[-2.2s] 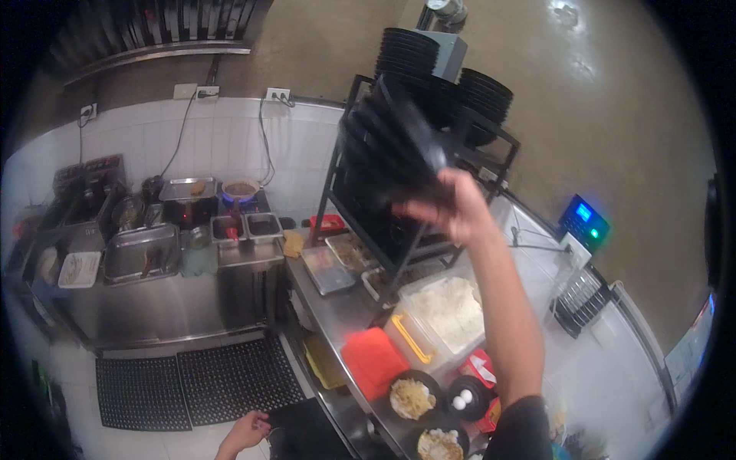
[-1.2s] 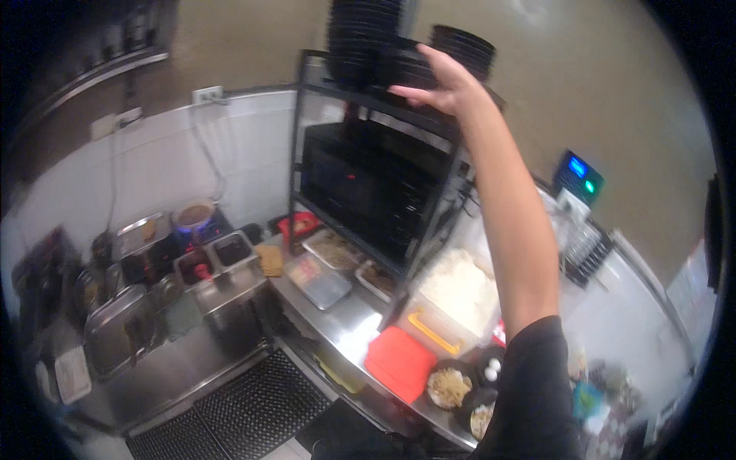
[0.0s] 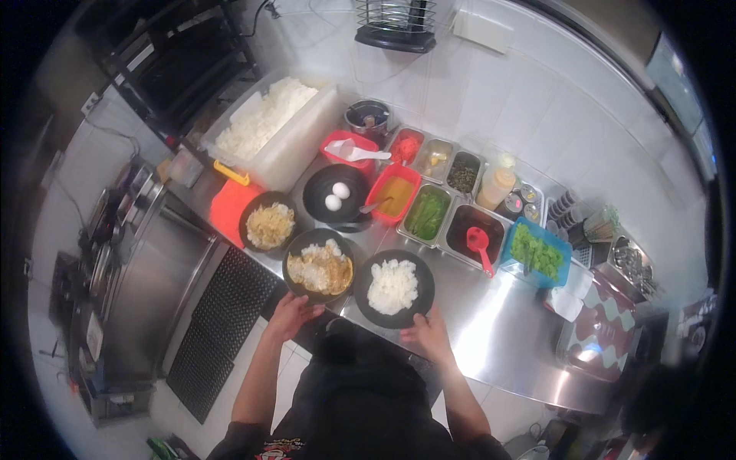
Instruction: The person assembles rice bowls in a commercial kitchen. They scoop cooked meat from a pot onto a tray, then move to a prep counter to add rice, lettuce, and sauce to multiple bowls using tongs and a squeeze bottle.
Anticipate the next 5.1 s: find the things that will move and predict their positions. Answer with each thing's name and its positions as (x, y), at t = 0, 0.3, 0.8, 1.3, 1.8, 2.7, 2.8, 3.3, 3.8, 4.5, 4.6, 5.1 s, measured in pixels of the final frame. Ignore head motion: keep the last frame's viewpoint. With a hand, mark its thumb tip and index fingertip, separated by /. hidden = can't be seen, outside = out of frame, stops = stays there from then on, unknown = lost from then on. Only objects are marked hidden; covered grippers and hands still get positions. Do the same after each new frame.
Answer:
black bowl of plain rice: (393, 289) (396, 274) stops
black bowl of rice with omelette: (320, 267) (315, 269) (402, 278) (507, 337) (518, 326) stops
black bowl of rice with yellow topping: (270, 223) (270, 223) (270, 223) (269, 221) (406, 297) (453, 306) stops
metal tongs: hidden hidden hidden hidden hidden (569, 248) (566, 256) (577, 257) (571, 257) (577, 260) (580, 259) (599, 251)
small lettuce leaf: hidden hidden hidden hidden hidden hidden hidden hidden hidden hidden (565, 260) (579, 254)
left hand: (305, 297)/(310, 290) (301, 301)/(304, 287) (340, 296)/(337, 279) (258, 245)/(265, 236) (362, 328)/(364, 304) (405, 317)/(411, 323) (400, 314)/(409, 322) (406, 319)/(413, 330) stops
right hand: (417, 312)/(424, 300) (401, 319)/(402, 309) (416, 325)/(428, 295) (507, 366)/(512, 354) (539, 327)/(552, 316) (577, 254)/(582, 252) (573, 258)/(578, 254) (585, 261)/(585, 258) (581, 265)/(581, 259) (585, 268)/(586, 262) (587, 267)/(588, 261) (607, 261)/(609, 254)

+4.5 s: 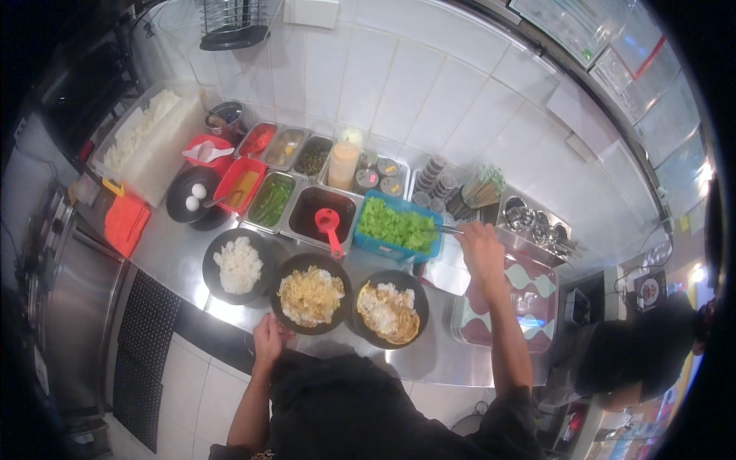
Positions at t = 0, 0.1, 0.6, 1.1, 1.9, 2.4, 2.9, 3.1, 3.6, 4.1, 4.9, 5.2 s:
metal tongs: (449, 230) (451, 229) (470, 215) (477, 243) (427, 293) (432, 293) (444, 277) (448, 237) (462, 234) (497, 241) (491, 274) (450, 293)
small lettuce leaf: hidden (426, 231) (436, 221) (441, 250) (401, 294) stops
bunch of lettuce leaves: hidden hidden hidden hidden hidden hidden hidden hidden (431, 227) (461, 224) (453, 261) (413, 286)
right hand: (460, 238)/(461, 231) (462, 236)/(463, 229) (483, 224)/(484, 216) (501, 256)/(502, 247) (436, 306)/(441, 295) (443, 307)/(447, 295) (456, 286)/(460, 276) (459, 250)/(463, 243) (476, 242)/(477, 238) (519, 258)/(521, 250) (515, 293)/(518, 283) (463, 302)/(466, 297)

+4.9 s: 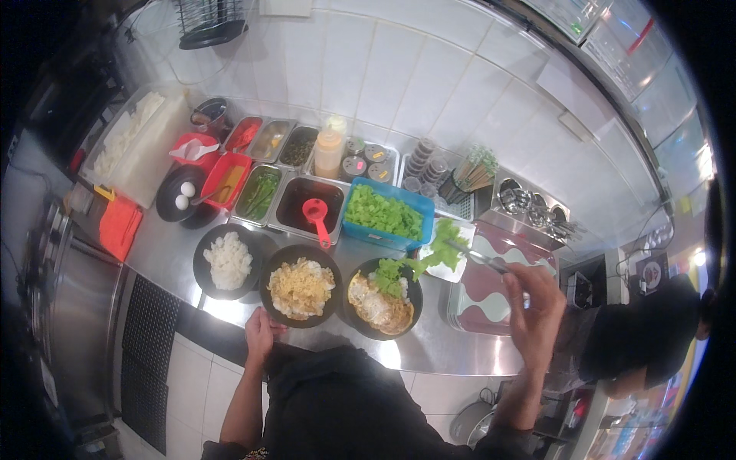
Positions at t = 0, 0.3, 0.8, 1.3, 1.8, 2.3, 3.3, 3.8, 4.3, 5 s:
metal tongs: (483, 260) (443, 280) (424, 270) (416, 273) (417, 273) (416, 272) (422, 279) (435, 275) (430, 272) (422, 267)
bunch of lettuce leaves: (442, 247) (404, 274) (392, 279) (391, 281) (391, 281) (391, 281) (391, 277) (391, 277) (389, 277) (387, 280)
right hand: (509, 279)/(512, 269) (457, 289)/(459, 284) (446, 286)/(434, 267) (437, 288)/(416, 277) (443, 281)/(424, 267) (437, 284)/(421, 269) (435, 290)/(431, 279) (451, 288)/(450, 277) (444, 283)/(444, 273) (429, 275)/(430, 267)

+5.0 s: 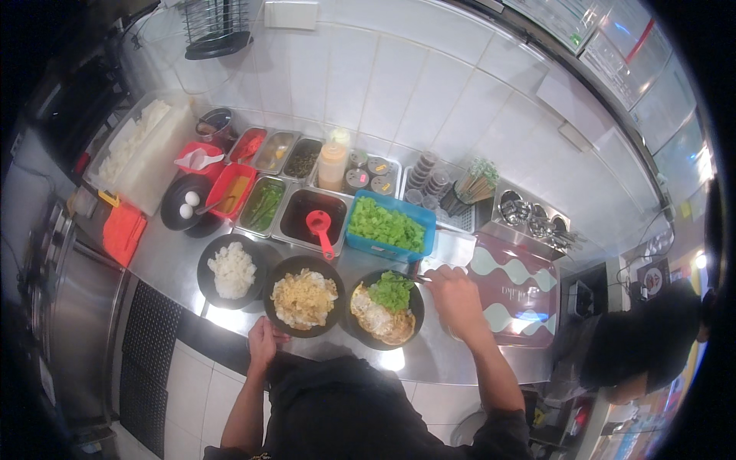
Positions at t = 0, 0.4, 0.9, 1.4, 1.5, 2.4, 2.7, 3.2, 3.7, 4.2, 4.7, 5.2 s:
metal tongs: (423, 278) (447, 250) (415, 237) (423, 249) stops
orange sauce squeeze bottle: (332, 164) (332, 164) (332, 164) (334, 162) (332, 162) (441, 311) (440, 308) (435, 292) (438, 302) (464, 280) (353, 155) (334, 168)
left hand: (266, 316)/(277, 324) (266, 317)/(277, 326) (276, 317)/(277, 321) (284, 319)/(278, 310) (283, 319)/(277, 311) (280, 311)/(276, 309) (277, 310)/(274, 309) (278, 309)/(276, 309) (279, 309)/(276, 308) (280, 310)/(277, 310) (280, 313)/(274, 314) (285, 319)/(276, 317)
right hand: (430, 287)/(431, 279) (457, 263)/(459, 252) (413, 238)/(423, 231) (323, 176)/(350, 159) (324, 173)/(351, 155) (438, 331)/(429, 289) (441, 325)/(422, 284) (437, 313)/(416, 276) (443, 319)/(419, 284) (454, 296)/(455, 237) (345, 162)/(368, 133) (353, 186)/(370, 167)

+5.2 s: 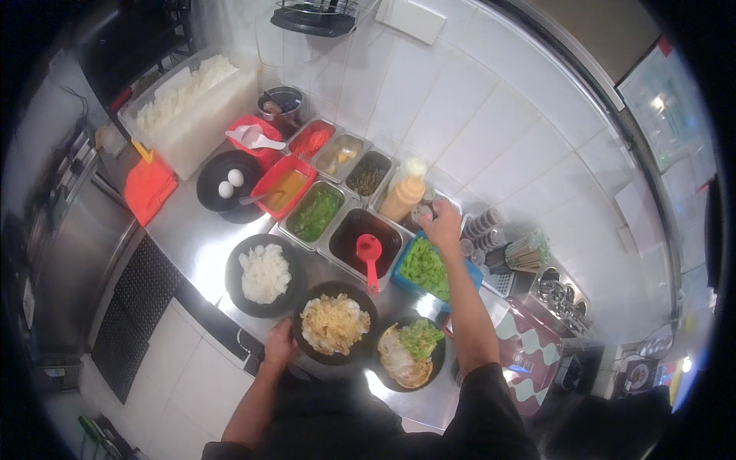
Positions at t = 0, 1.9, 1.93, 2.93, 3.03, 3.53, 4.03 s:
seasoning shaker with pink label: (423, 215) (468, 381) (466, 384) (461, 363) (472, 364) (502, 354) (442, 209)
left hand: (304, 330)/(294, 325) (292, 320)/(293, 327) (292, 319)/(293, 326) (292, 317)/(292, 326) (292, 317)/(292, 326) (290, 317)/(287, 325) (297, 323)/(289, 326)
right hand: (411, 218)/(432, 202) (456, 389)/(474, 362) (457, 392)/(474, 366) (453, 377)/(472, 348) (459, 379)/(479, 352) (479, 359)/(517, 333) (428, 218)/(453, 198)

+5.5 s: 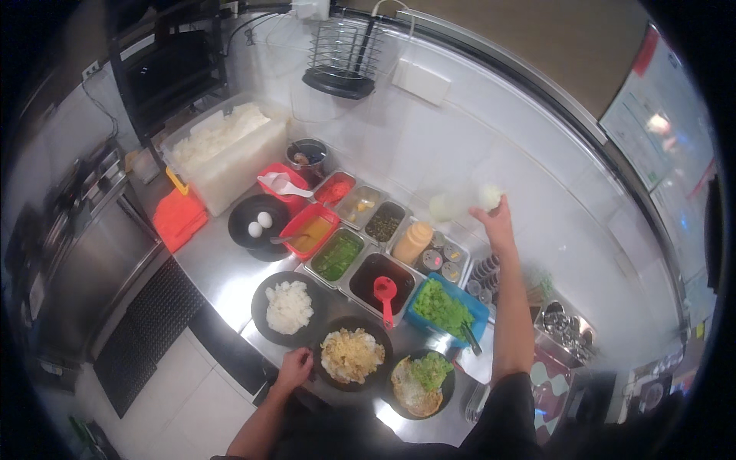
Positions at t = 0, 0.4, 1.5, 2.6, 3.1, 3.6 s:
white sauce squeeze bottle: (462, 202) (440, 330) (409, 370) (392, 349) (510, 454) (404, 370)
left hand: (312, 359)/(308, 360) (374, 366)/(352, 330) (378, 347)/(398, 342) (358, 344)/(387, 340) (439, 400)/(466, 365) (375, 344)/(395, 330)
right hand: (471, 211)/(485, 190) (425, 331)/(462, 293) (412, 389)/(468, 344) (411, 384)/(457, 341) (495, 444)/(584, 377) (415, 361)/(486, 324)

